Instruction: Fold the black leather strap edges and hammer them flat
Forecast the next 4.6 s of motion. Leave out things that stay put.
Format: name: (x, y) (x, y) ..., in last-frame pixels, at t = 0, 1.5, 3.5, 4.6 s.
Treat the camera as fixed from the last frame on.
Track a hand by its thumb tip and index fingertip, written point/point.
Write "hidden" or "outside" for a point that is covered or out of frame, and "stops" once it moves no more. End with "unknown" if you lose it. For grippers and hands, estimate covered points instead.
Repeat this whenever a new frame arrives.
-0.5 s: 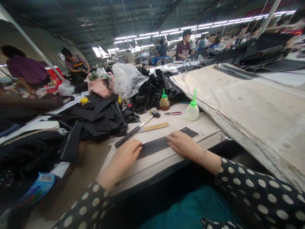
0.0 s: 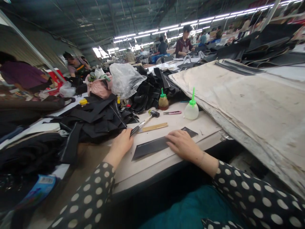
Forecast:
black leather strap: (163, 143) (163, 143) (161, 142) (156, 143)
hammer with black grip: (138, 128) (131, 154) hidden (147, 156)
left hand: (131, 136)/(132, 131) (121, 177)/(120, 181) unknown
right hand: (168, 143)/(165, 139) (168, 143)/(166, 139) (183, 143)/(181, 134) (182, 149)/(180, 148)

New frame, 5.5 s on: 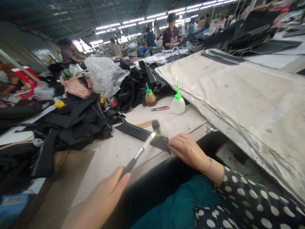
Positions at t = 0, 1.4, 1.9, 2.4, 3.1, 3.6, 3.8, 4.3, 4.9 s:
black leather strap: (144, 136) (146, 137) (148, 139) (147, 140) (172, 159) (33, 111) (53, 123) hidden hidden
hammer with black grip: (139, 153) (132, 144) (120, 131) (126, 124) (122, 128) stops
left hand: (128, 173)/(127, 174) (123, 175)/(124, 177) (111, 148)/(111, 142) (117, 134)/(117, 129) (163, 167)/(166, 167) (38, 102)/(38, 95) (92, 112)/(92, 105) (145, 129)/(147, 126) (159, 131)/(163, 126)
right hand: (170, 148)/(168, 147) (173, 152)/(169, 148) (170, 148)/(171, 145) (168, 150)/(159, 138) (192, 145)/(183, 132) (170, 134)/(167, 127) (169, 137)/(166, 130) (169, 140)/(164, 141) (227, 98)/(225, 102)

